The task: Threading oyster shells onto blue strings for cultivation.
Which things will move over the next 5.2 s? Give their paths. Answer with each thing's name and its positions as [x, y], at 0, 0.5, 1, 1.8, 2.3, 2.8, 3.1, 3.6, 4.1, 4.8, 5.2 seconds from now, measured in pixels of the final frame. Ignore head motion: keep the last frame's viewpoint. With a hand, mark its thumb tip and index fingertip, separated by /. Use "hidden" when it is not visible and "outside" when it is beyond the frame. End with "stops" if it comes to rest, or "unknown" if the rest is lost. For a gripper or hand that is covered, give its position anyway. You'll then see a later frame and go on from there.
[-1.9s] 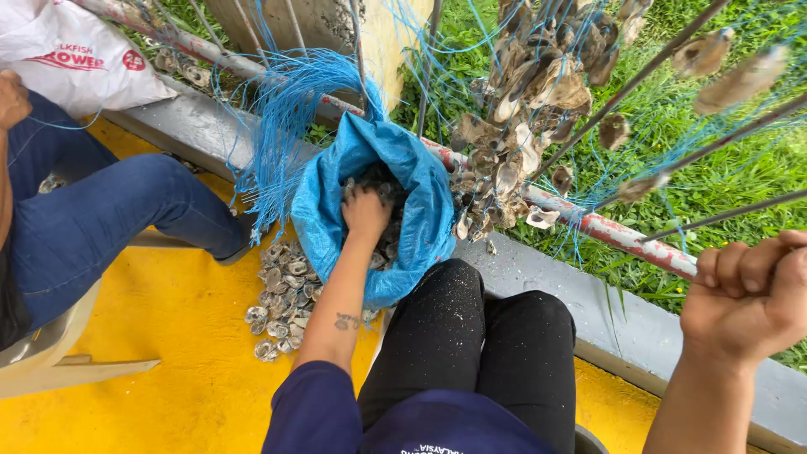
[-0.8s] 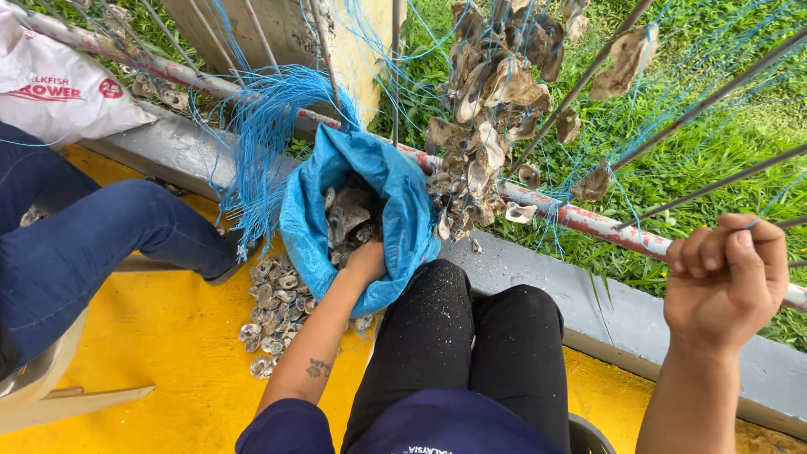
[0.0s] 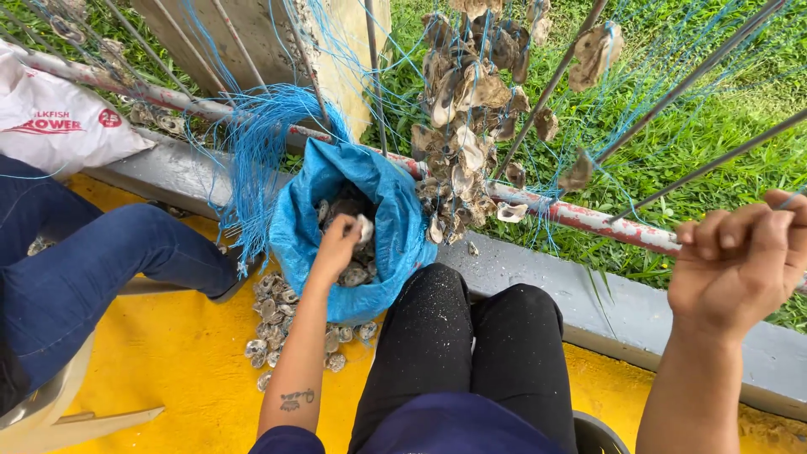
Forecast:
large white oyster shell: [363, 228] [359, 191] [419, 158] [494, 159] [503, 162] [503, 169] [504, 170] [501, 171] [518, 186] [564, 231] [569, 245]
blue string threaded with shells: [668, 126] [661, 128] [583, 154] [571, 164] [564, 165] [570, 166] [572, 167] [566, 167] [562, 172] [552, 167] [544, 164]
left hand: [363, 229]/[360, 231] [340, 186]/[360, 178] [405, 174]/[405, 157] [498, 196]/[488, 167] [511, 202]/[499, 170] [514, 209]/[500, 175] [512, 211]/[499, 178] [510, 212]/[496, 180] [518, 211]/[506, 183] [557, 248]/[580, 234] [566, 268]/[583, 231]
right hand: [784, 215]/[771, 214] [739, 218]/[728, 223] [604, 220]/[598, 211] [568, 222]/[572, 212] [563, 219]/[564, 206] [580, 210]/[583, 201] [581, 211]/[585, 201] [563, 220]/[564, 207] [565, 217]/[569, 204] [573, 227]/[562, 217] [574, 223]/[566, 212]

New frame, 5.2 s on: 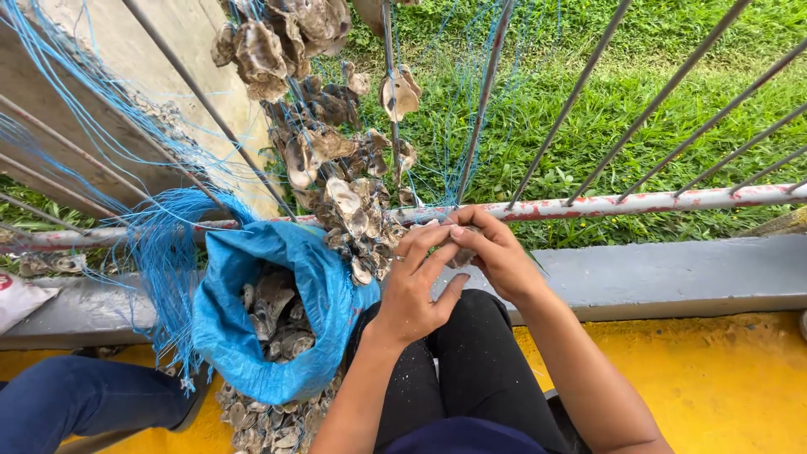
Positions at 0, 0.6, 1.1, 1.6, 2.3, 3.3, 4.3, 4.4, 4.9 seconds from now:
large white oyster shell: [459, 253] [442, 255] [430, 250] [418, 239] [418, 251] [400, 201] [394, 203] stops
blue string threaded with shells: [416, 189] [416, 194] [413, 198] [416, 190] [422, 193] [402, 155] stops
left hand: [462, 275]/[459, 240] [468, 269]/[449, 240] [445, 253]/[434, 241] [426, 240]/[411, 232] [431, 253]/[417, 251] [416, 196]/[405, 185] [416, 205]/[405, 188] [415, 208]/[407, 189] [420, 210]/[412, 195]
right hand: [460, 231]/[452, 224] [451, 246]/[447, 243] [469, 241]/[463, 238] [497, 229]/[489, 227] [472, 242]/[465, 238] [475, 164]/[468, 150] [426, 193]/[414, 184] [420, 195]/[413, 183] [417, 192]/[416, 189]

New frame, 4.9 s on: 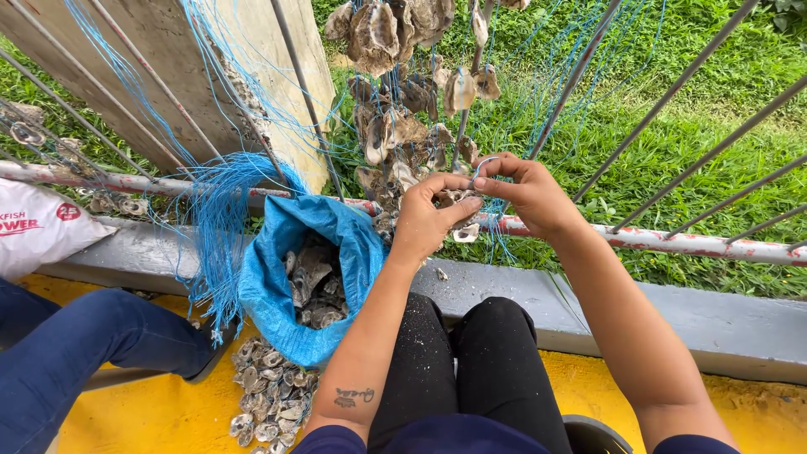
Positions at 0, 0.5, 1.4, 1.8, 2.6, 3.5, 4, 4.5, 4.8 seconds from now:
large white oyster shell: [454, 198] [467, 204] [495, 260] [495, 264] [504, 265] [489, 264] [480, 263] stops
blue string threaded with shells: [473, 151] [491, 156] [502, 180] [504, 181] [503, 179] [490, 200] [477, 200] [509, 214] [507, 217]
left hand: [479, 205]/[473, 190] [482, 203]/[475, 188] [505, 257]/[499, 247] [507, 268]/[504, 254] [504, 251]/[500, 251] [517, 270]/[518, 254] [511, 264]/[513, 264] [329, 275]/[327, 271] [361, 319]/[359, 310]
right hand: [479, 187]/[478, 184] [489, 223]/[490, 216] [494, 328]/[489, 322] [506, 327]/[501, 319] [509, 329]/[505, 323] [528, 266]/[526, 258] [515, 252]/[508, 246] [555, 254]/[546, 259] [545, 264]/[538, 263]

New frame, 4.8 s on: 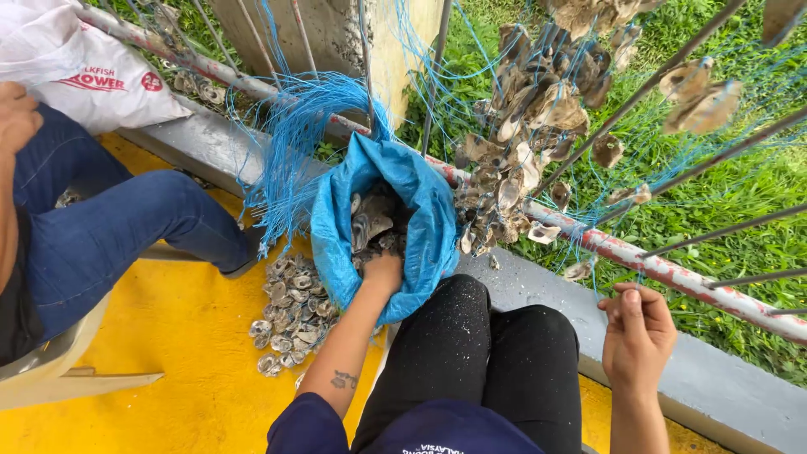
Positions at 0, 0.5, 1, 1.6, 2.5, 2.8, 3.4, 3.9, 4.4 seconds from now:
gray-brown oyster shell: hidden [382, 251] [397, 190] [519, 201] [550, 230] [554, 230] [564, 241] [569, 246] [594, 233]
blue string threaded with shells: [608, 230] [597, 230] [583, 224] [597, 203] [612, 196] [604, 194] [602, 192] [609, 187] [622, 173]
left hand: [394, 274]/[394, 264] [377, 248]/[376, 239] [375, 191]/[373, 178] [498, 222]/[508, 218] [536, 252]/[543, 223] [536, 249]/[533, 211] [545, 254]/[542, 221] [544, 255]/[551, 221] [580, 256]/[583, 238]
right hand: [634, 294]/[625, 291] [632, 294]/[623, 289] [602, 276]/[595, 267] [591, 244]/[593, 237] [598, 237]/[606, 235] [588, 247]/[590, 245] [594, 253]/[591, 248] [615, 259]/[597, 256] [587, 256]/[586, 252]

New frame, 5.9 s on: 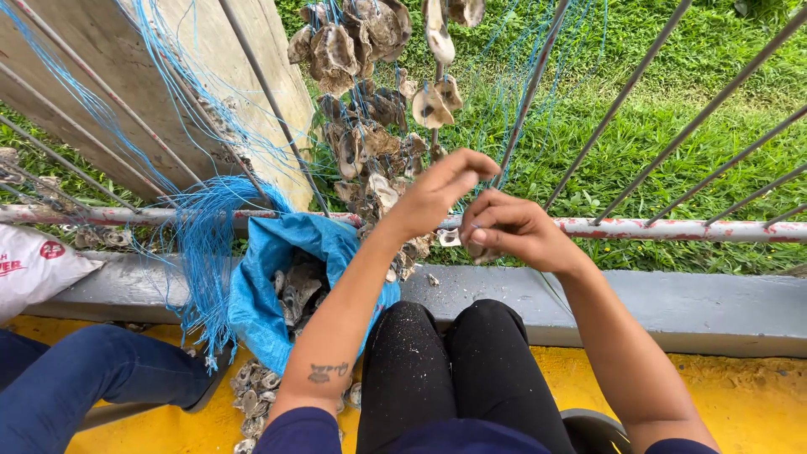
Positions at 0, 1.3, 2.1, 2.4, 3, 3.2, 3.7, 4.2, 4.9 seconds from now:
gray-brown oyster shell: [480, 247] [498, 142] [514, 165] [521, 147] [526, 155] [517, 158] [491, 165] [490, 153] [493, 160]
blue string threaded with shells: [462, 151] [489, 107] [506, 126] [515, 126] [524, 119] [517, 129] [500, 128] [499, 125] [497, 133]
left hand: [471, 169]/[484, 163] [474, 88]/[464, 90] [519, 138]/[526, 131] [518, 143]/[508, 135] [519, 143]/[527, 123] [514, 136]/[513, 118] [497, 133]/[499, 135] [492, 123]/[491, 127] [481, 140]/[480, 130]
right hand: [478, 233]/[470, 237] [529, 131]/[533, 124] [529, 120]/[535, 113] [529, 118]/[529, 118] [535, 113]/[528, 114] [523, 139]/[538, 92] [516, 136]/[520, 133] [503, 137]/[508, 125] [516, 133]/[518, 128]

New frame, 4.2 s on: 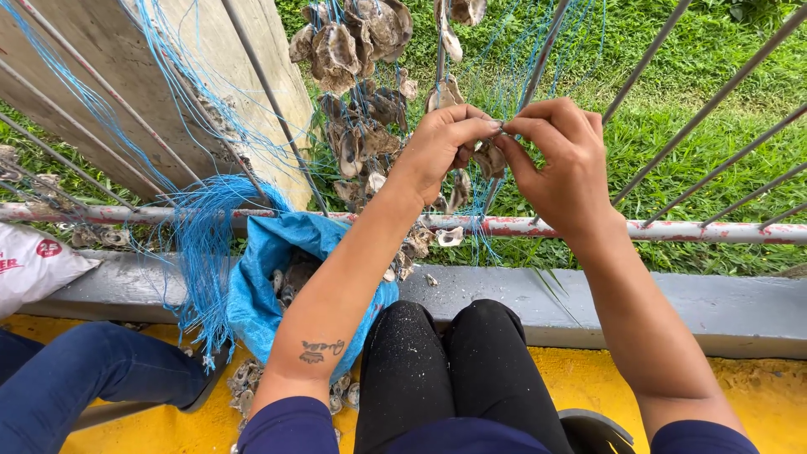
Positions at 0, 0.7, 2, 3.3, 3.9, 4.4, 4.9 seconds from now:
gray-brown oyster shell: [490, 156] [494, 163] [497, 184] [498, 176] [494, 190] [486, 182] [483, 181]
blue string threaded with shells: [501, 127] [498, 136] [506, 147] [503, 145] [502, 153] [487, 149] [491, 152]
left hand: [493, 126]/[492, 129] [482, 142]/[481, 133] [499, 142]/[499, 148] [490, 152]/[500, 129] [492, 156]/[490, 151] [481, 138]/[476, 140] [484, 147]/[478, 146]
right hand: [504, 140]/[509, 128] [518, 137]/[520, 131] [515, 148]/[513, 144] [516, 141]/[511, 135] [519, 142]/[527, 134] [498, 159]/[509, 153] [498, 157]/[504, 154]

